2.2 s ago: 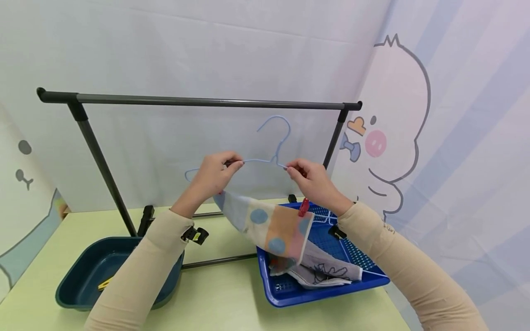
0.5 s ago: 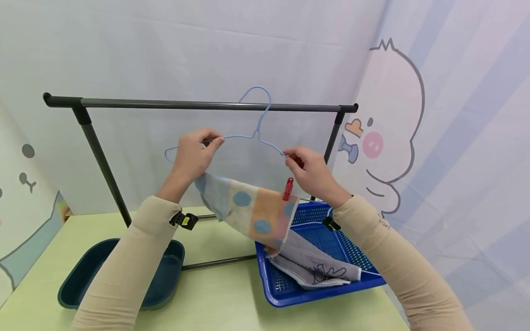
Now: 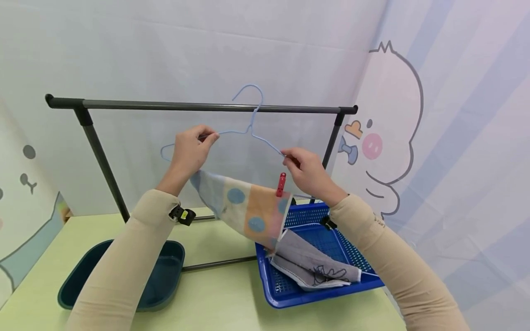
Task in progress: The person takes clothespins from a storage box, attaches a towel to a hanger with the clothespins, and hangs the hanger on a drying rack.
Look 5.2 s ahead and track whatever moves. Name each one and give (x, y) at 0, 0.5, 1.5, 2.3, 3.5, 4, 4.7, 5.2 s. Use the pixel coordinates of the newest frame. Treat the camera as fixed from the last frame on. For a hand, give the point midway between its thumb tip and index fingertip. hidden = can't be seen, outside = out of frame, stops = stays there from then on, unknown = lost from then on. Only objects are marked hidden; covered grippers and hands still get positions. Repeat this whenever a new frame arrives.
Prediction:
light blue wire hanger: (248, 136) (243, 136) (231, 147) (222, 148) (189, 149) (177, 149) (165, 149) (167, 149)
colorful polka-dot towel: (246, 209) (244, 207) (238, 213) (229, 213) (198, 214) (188, 215) (180, 216) (182, 212)
red clothespin: (281, 185) (276, 181) (267, 189) (257, 190) (224, 195) (212, 197) (201, 198) (202, 196)
red clothespin: hidden hidden (192, 178) (186, 177) hidden hidden hidden (146, 167)
left hand: (216, 135) (213, 135) (205, 148) (195, 148) (162, 145) (149, 146) (136, 144) (136, 144)
right hand: (282, 157) (281, 157) (272, 169) (270, 178) (236, 183) (223, 185) (210, 187) (211, 187)

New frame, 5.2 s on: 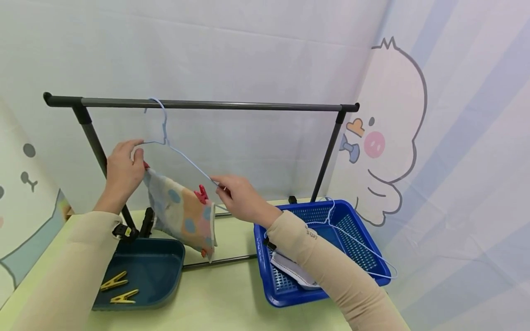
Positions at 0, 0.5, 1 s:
left hand: (135, 143) (142, 160) (143, 188)
right hand: (210, 186) (221, 190) (243, 200)

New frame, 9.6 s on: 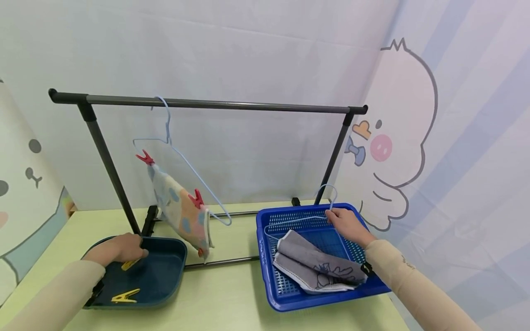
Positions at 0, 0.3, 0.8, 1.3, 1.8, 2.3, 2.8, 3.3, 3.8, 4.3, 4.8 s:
light blue wire hanger: (330, 217) (333, 213) (336, 207) (338, 203) (346, 198) (348, 192) (346, 187) (343, 183) (343, 179) stops
gray towel with cartoon print: (316, 265) (316, 264) (318, 262) (319, 259) (320, 256) (321, 253) (320, 251) (321, 248) (321, 245) stops
yellow clothespin: hidden (133, 262) (148, 257) (171, 251) (196, 258) (225, 252) (247, 235) (263, 222) (273, 214) (282, 195) (283, 196)
right hand: (331, 219) (334, 215) (338, 208) (341, 202) (347, 197) (349, 191) (346, 186) (343, 181) (343, 176) (351, 174) (349, 178)

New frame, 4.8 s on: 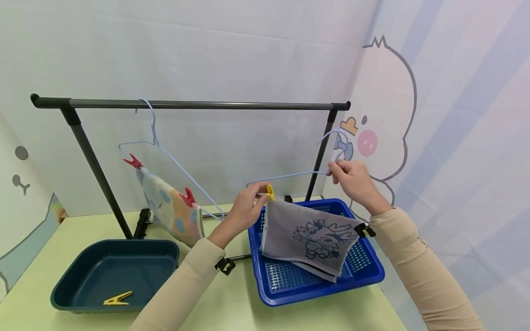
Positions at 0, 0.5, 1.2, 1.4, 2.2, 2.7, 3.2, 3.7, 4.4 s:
left hand: (270, 191) (271, 195) (272, 197) (272, 197) (274, 200) (273, 199) (274, 195) (270, 196) (259, 224)

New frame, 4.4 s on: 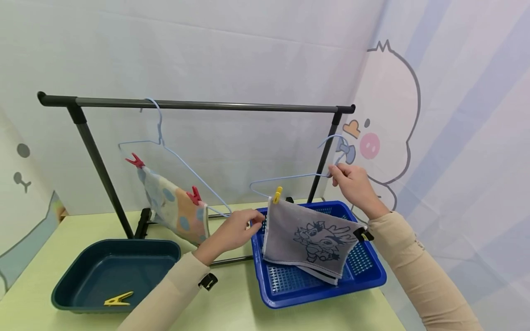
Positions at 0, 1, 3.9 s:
left hand: (263, 225) (220, 260) unknown

